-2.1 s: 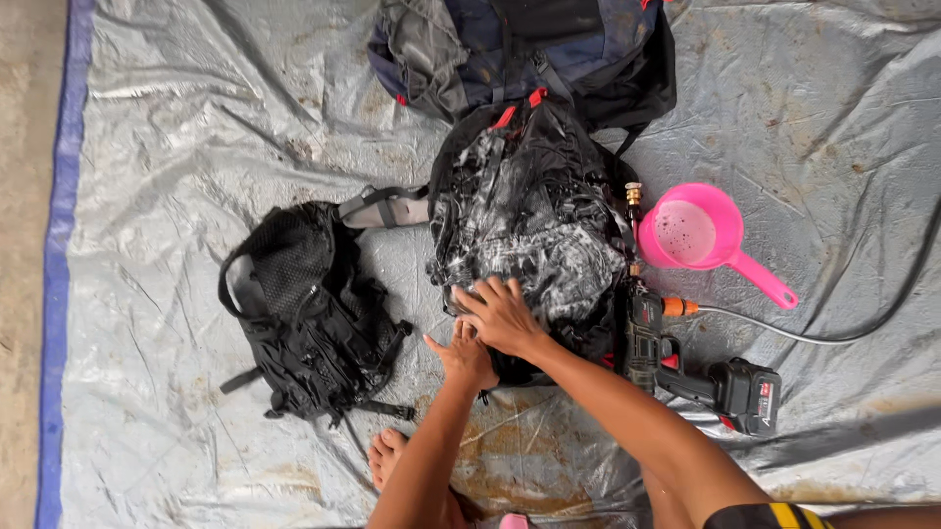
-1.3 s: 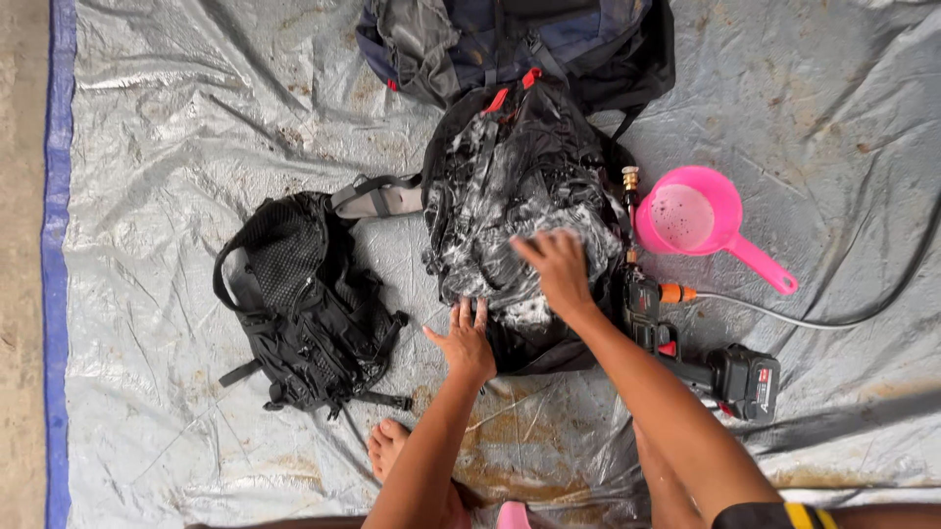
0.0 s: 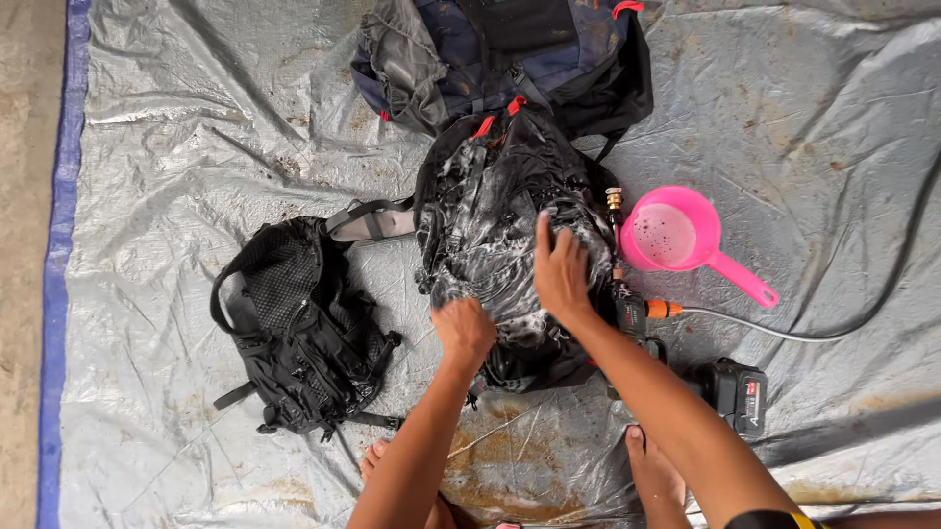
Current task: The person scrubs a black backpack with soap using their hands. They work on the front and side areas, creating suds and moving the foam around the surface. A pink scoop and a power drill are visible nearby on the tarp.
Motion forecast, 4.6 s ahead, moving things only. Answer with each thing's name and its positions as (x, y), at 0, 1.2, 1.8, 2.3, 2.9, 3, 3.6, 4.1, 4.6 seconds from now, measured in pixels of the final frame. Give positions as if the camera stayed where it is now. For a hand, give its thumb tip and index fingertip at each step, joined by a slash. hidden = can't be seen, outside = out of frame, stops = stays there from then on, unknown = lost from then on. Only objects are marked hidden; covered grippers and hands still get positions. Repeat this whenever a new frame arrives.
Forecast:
small brown scrub brush: (553, 235) (582, 232) (580, 219) (594, 218) (570, 243) (575, 224) (520, 251) (566, 226) (578, 273)
left hand: (489, 322)/(475, 320) (512, 297)/(478, 244) (512, 296)/(476, 244) (513, 297)/(474, 245) (512, 299)/(478, 245) (512, 299)/(475, 245) (514, 303)/(476, 247) (510, 302)/(475, 247) (513, 344)/(483, 341)
right hand: (542, 250)/(542, 215) (573, 245)/(572, 224) (576, 229)/(567, 207) (586, 229)/(584, 210) (565, 251)/(550, 231) (571, 237)/(563, 213) (510, 266)/(500, 235) (559, 238)/(552, 218) (596, 298)/(570, 279)

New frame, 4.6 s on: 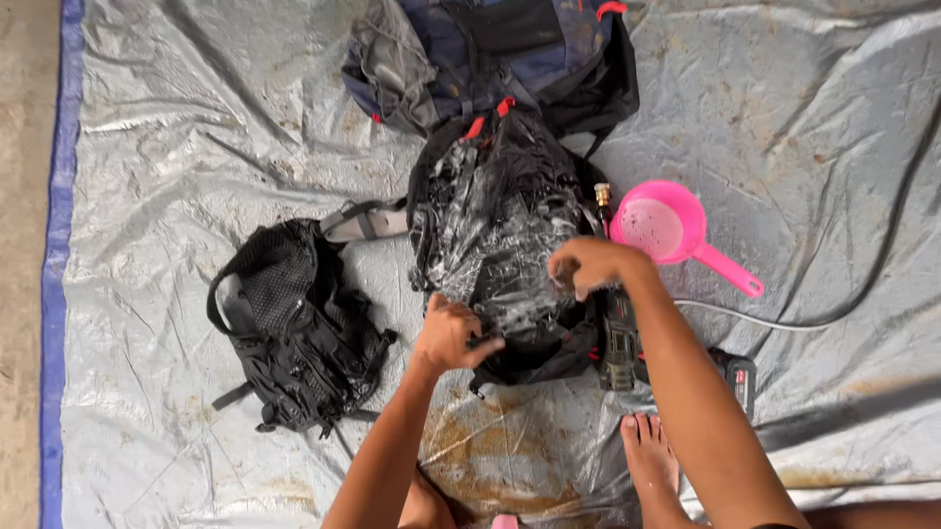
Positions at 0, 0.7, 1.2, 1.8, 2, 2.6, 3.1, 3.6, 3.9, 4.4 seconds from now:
small brown scrub brush: (566, 272) (579, 238) (572, 242) (552, 253) (516, 260) (491, 266) (519, 255) (548, 234) (534, 252) (501, 275)
left hand: (504, 343)/(474, 341) (428, 263)/(430, 270) (421, 265)/(412, 265) (491, 316)/(474, 264) (494, 324)/(473, 258) (483, 326)/(467, 252) stops
right hand: (583, 297)/(558, 278) (566, 258)/(573, 240) (553, 261)/(574, 234) (535, 265)/(537, 237) (498, 253)/(501, 261) (474, 279)/(475, 249) (499, 258)/(505, 227) (539, 239)/(537, 210) (528, 268)/(517, 230) (490, 283)/(480, 258)

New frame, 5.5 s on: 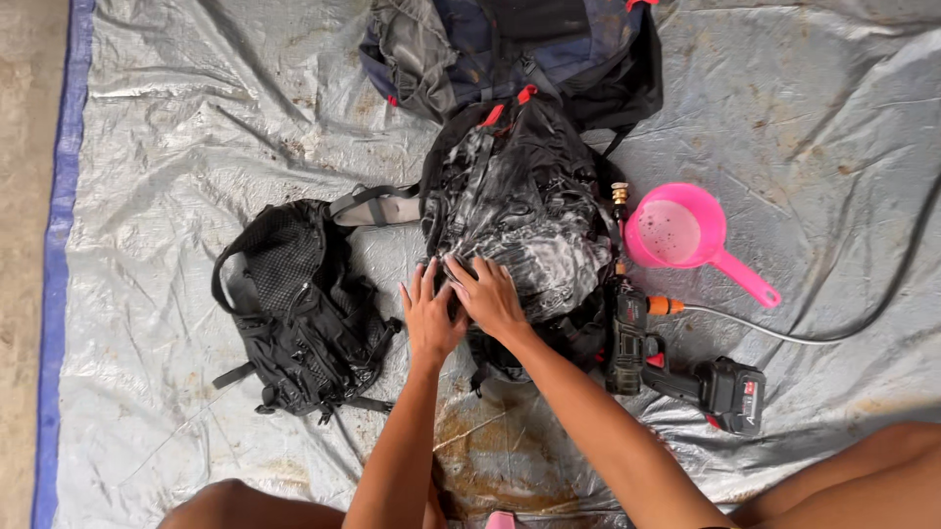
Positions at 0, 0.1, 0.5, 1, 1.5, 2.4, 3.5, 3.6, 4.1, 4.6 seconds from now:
small brown scrub brush: (465, 273) (483, 272) (500, 257) (548, 236) (571, 237) (529, 254) (568, 252) (577, 240) (566, 297) (575, 296)
left hand: (464, 313)/(455, 282) (459, 310)/(453, 286) (470, 305)/(468, 269) (484, 306)/(471, 269) (481, 308)/(469, 268) (521, 316)/(500, 246) (520, 305)/(501, 242) (521, 301)/(502, 240) (544, 347)/(519, 338) (498, 342)/(497, 341)
right hand: (453, 284)/(445, 256) (471, 279)/(463, 261) (482, 263)/(477, 239) (537, 243)/(536, 222) (560, 237)/(560, 221) (518, 267)/(511, 243) (558, 266)/(556, 247) (575, 252)/(560, 229) (561, 337)/(555, 305) (589, 334)/(559, 302)

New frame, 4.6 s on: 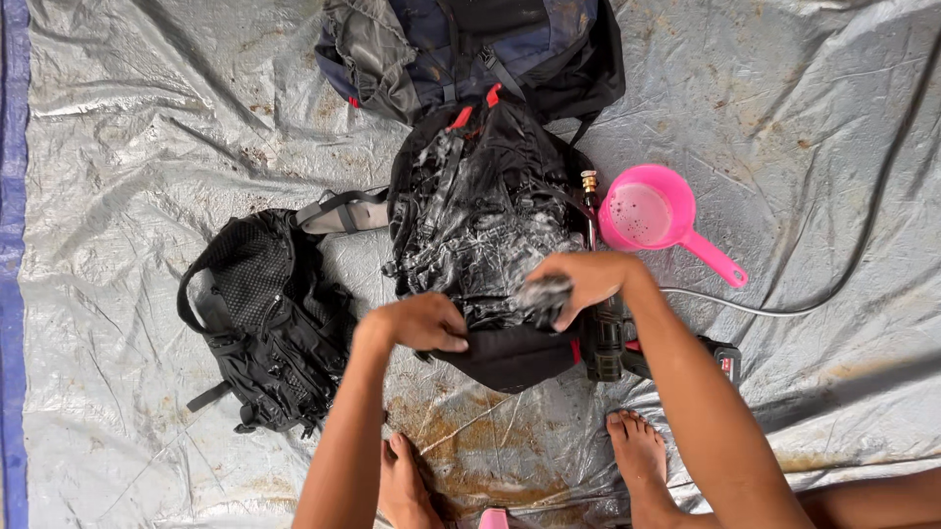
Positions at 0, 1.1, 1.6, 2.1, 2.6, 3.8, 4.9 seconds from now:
small brown scrub brush: (544, 292) (527, 267) (519, 250) (520, 263) (519, 257) (636, 194) (497, 257)
left hand: (470, 345)/(470, 344) (460, 303)/(444, 303) (462, 266)/(435, 249) (482, 317)/(466, 314) (468, 300)/(463, 276) (527, 315)/(508, 246) (477, 292)/(444, 237)
right hand: (560, 330)/(529, 300) (515, 288)/(531, 263) (533, 268)/(538, 247) (531, 281)/(539, 259) (531, 276)/(537, 255) (627, 211)/(653, 190) (486, 272)/(490, 234)

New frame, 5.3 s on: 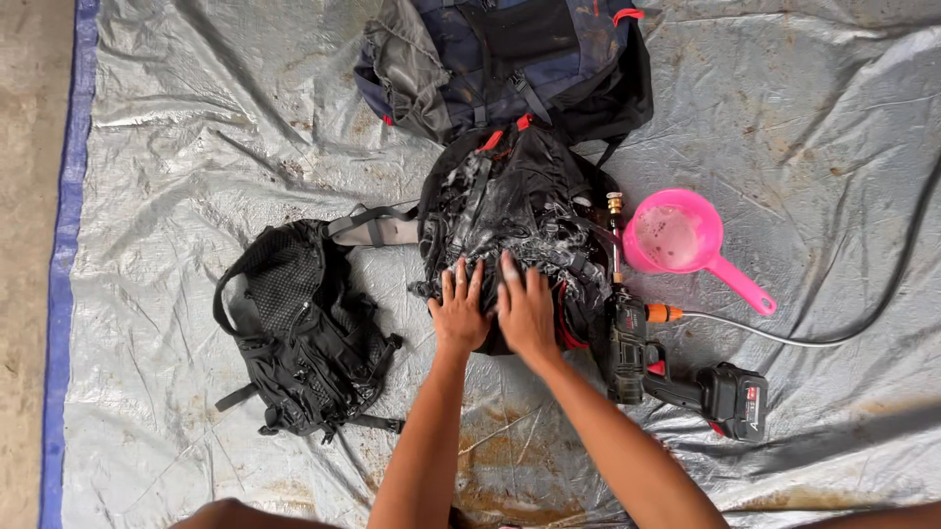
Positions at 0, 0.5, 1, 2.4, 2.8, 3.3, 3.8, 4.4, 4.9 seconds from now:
small brown scrub brush: (516, 273) (526, 251) (527, 283) (492, 249) (497, 262) (507, 291) (515, 304) (509, 310) (499, 271)
left hand: (494, 312)/(480, 262) (513, 315)/(498, 276) (504, 335)/(488, 260) (489, 338)/(475, 264) (484, 333)/(476, 258) (482, 334)/(481, 261) stops
right hand: (502, 285)/(504, 252) (513, 258)/(509, 227) (507, 297)/(511, 263) (473, 261)/(479, 228) (482, 282)/(486, 242) (493, 315)/(496, 271) (504, 326)/(506, 287) (505, 343)/(499, 295) (483, 288)/(491, 251)

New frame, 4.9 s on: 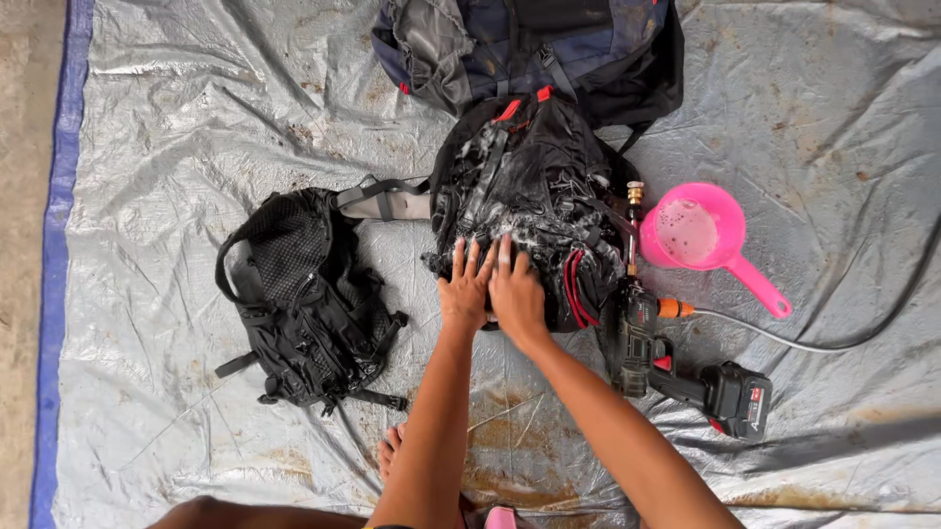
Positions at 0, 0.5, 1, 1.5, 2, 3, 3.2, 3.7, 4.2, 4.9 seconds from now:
small brown scrub brush: (513, 257) (514, 235) (550, 221) (558, 230) (565, 245) (526, 232) (531, 233) (559, 230) (563, 237) (566, 240)
left hand: (489, 318)/(492, 250) (493, 323)/(491, 247) (489, 323)/(494, 239) (492, 318)/(494, 238) (491, 313)/(493, 238) (496, 321)/(494, 238) (496, 321)/(496, 240) (494, 318)/(497, 262) (493, 321)/(499, 272) (514, 277)/(492, 249)
right hand: (495, 273)/(507, 236) (496, 250)/(505, 213) (539, 242)/(543, 203) (546, 248)/(551, 214) (555, 255)/(557, 225) (534, 251)/(522, 223) (537, 243)/(532, 222) (571, 237)/(559, 215) (568, 249)/(557, 230) (565, 254)/(578, 233)

